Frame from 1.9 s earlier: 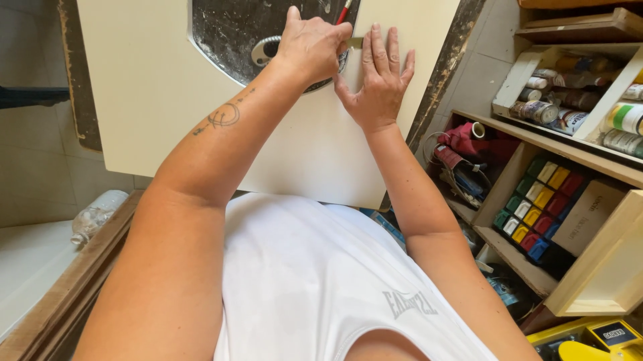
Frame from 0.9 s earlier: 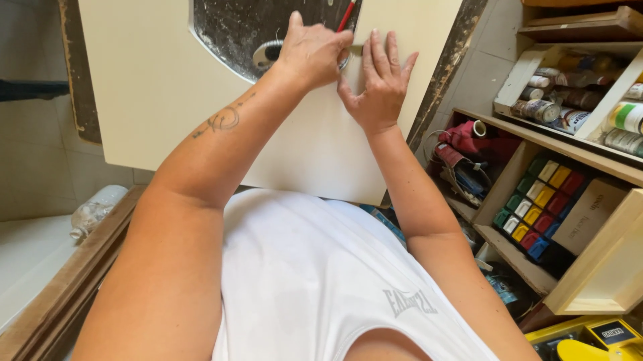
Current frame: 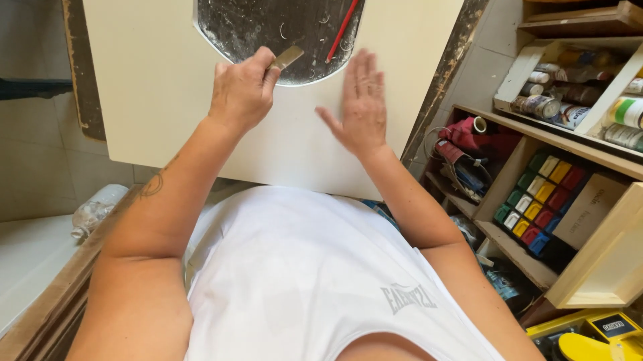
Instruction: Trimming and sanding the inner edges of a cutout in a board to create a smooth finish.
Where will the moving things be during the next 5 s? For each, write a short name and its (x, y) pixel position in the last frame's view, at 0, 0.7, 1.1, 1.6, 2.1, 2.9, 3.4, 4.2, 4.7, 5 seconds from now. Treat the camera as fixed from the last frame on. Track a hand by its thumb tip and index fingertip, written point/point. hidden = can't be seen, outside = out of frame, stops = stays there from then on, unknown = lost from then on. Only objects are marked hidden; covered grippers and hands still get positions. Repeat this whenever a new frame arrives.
cream board with U-shaped cutout: (284, 118) (284, 118) (284, 118) (284, 118) (284, 118) (284, 118) (284, 118) (267, 105) (251, 124) (146, 195)
black and white utility knife: (263, 74) (231, 110) (203, 122) (137, 114) (145, 94) outside (241, 54) stops
left hand: (275, 70)/(268, 74) (250, 109)/(232, 104) (227, 115)/(210, 112) (180, 115)/(172, 100) (189, 93)/(175, 88) outside (140, 90)/(80, 60) (115, 55)/(86, 47) (136, 73)/(126, 74) (96, 136)/(98, 75)
right hand: (316, 107)/(347, 65) (292, 150)/(292, 128) (289, 103)/(285, 84) (298, 91)/(294, 86) (333, 70)/(344, 52) (366, 193)/(392, 187) (369, 181)/(391, 182) (372, 190)/(378, 195) outside/(393, 323) outside

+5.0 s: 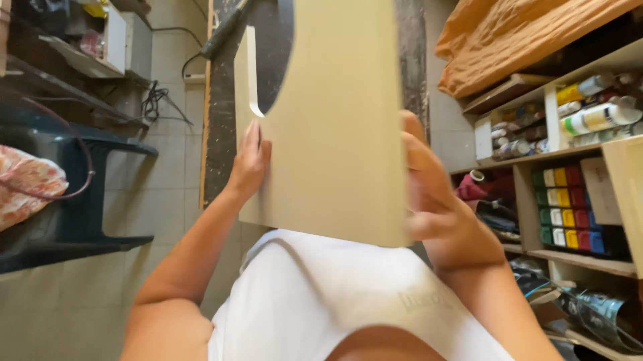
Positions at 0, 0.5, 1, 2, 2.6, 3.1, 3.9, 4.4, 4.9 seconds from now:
cream board with U-shaped cutout: (299, 145) (143, 148) (230, 145) (322, 169) (327, 177) (333, 173) (329, 171) (337, 172) (337, 172)
left hand: (264, 138)/(254, 123) (127, 88)/(162, 94) (153, 16)/(191, 26) (206, 166)/(215, 157) (220, 167)/(221, 182) (225, 162)/(218, 187) (227, 158)/(211, 180) unknown
right hand: (403, 211)/(389, 133) (247, 156)/(258, 138) (342, 119)/(330, 132) (419, 169)/(421, 183) (419, 179)/(427, 197) (411, 174)/(432, 194) (408, 171)/(427, 195) (362, 165)/(373, 162) (342, 161)/(347, 157)

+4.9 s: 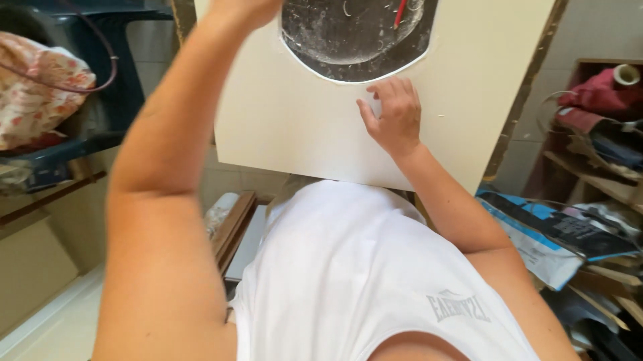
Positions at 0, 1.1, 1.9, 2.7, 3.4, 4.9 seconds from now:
black and white utility knife: hidden (229, 36) (227, 37) (234, 43) (217, 38) (260, 75)
left hand: (251, 7)/(242, 5) (265, 29)/(245, 35) (262, 26)/(242, 38) (251, 41)/(253, 50) (232, 49)/(211, 37) (274, 90)/(271, 54)
right hand: (361, 99)/(368, 95) (279, 85)/(285, 29) (280, 87)/(291, 22) (280, 84)/(286, 34) (282, 85)/(284, 47) (267, 88)/(269, 56)

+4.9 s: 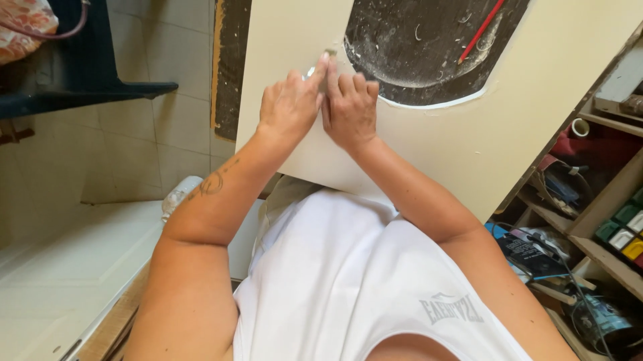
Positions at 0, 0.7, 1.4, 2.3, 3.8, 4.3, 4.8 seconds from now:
black and white utility knife: (309, 74) (312, 69) (315, 61) (311, 81) (319, 71) (320, 81) (327, 87)
left hand: (321, 93)/(327, 54) (319, 87)/(329, 54) (319, 79)/(332, 44) (319, 96)/(330, 62) (323, 92)/(336, 57) (323, 101)/(336, 67) (329, 105)/(340, 70)
right hand: (321, 92)/(332, 58) (324, 88)/(335, 54) (325, 80)/(337, 47) (324, 97)/(334, 65) (330, 96)/(341, 61) (330, 105)/(343, 71) (338, 107)/(347, 75)

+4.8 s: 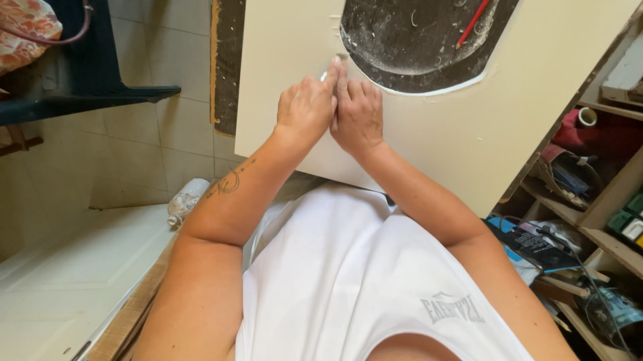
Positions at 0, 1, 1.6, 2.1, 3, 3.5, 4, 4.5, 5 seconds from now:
black and white utility knife: (323, 77) (336, 99) (314, 77) (299, 33) (308, 36) (309, 35) (324, 48) (320, 47) (334, 59)
left hand: (326, 95)/(335, 60) (342, 115)/(345, 79) (312, 88)/(342, 72) (321, 48)/(350, 62) (327, 47)/(357, 61) (327, 42)/(358, 63) (336, 50)/(367, 69) (340, 59)/(368, 73) (350, 72)/(380, 78)
right hand: (334, 96)/(342, 63) (351, 115)/(352, 84) (318, 114)/(340, 79) (331, 113)/(370, 101) (376, 128)/(419, 120) stops

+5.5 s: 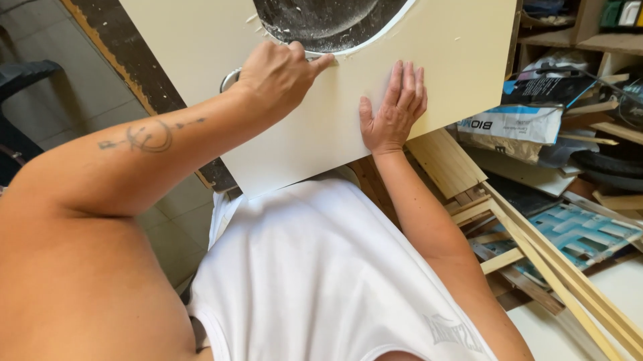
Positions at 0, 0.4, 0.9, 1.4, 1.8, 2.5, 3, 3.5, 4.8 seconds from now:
black and white utility knife: (278, 71) (282, 78) (317, 66) (316, 71) (325, 68) (347, 76) (342, 82) (366, 55) (384, 56)
left hand: (303, 72)/(334, 55) (303, 75)/(335, 58) (330, 67)/(363, 45) (336, 68)/(366, 46) (342, 70)/(375, 42) (351, 73)/(382, 41) (349, 74)/(381, 43) (371, 58)/(400, 21) (382, 55)/(411, 11)
right hand: (364, 98)/(398, 66) (364, 98)/(398, 66) (364, 95)/(399, 65) (366, 96)/(401, 66) (381, 90)/(407, 63) outside outside outside outside

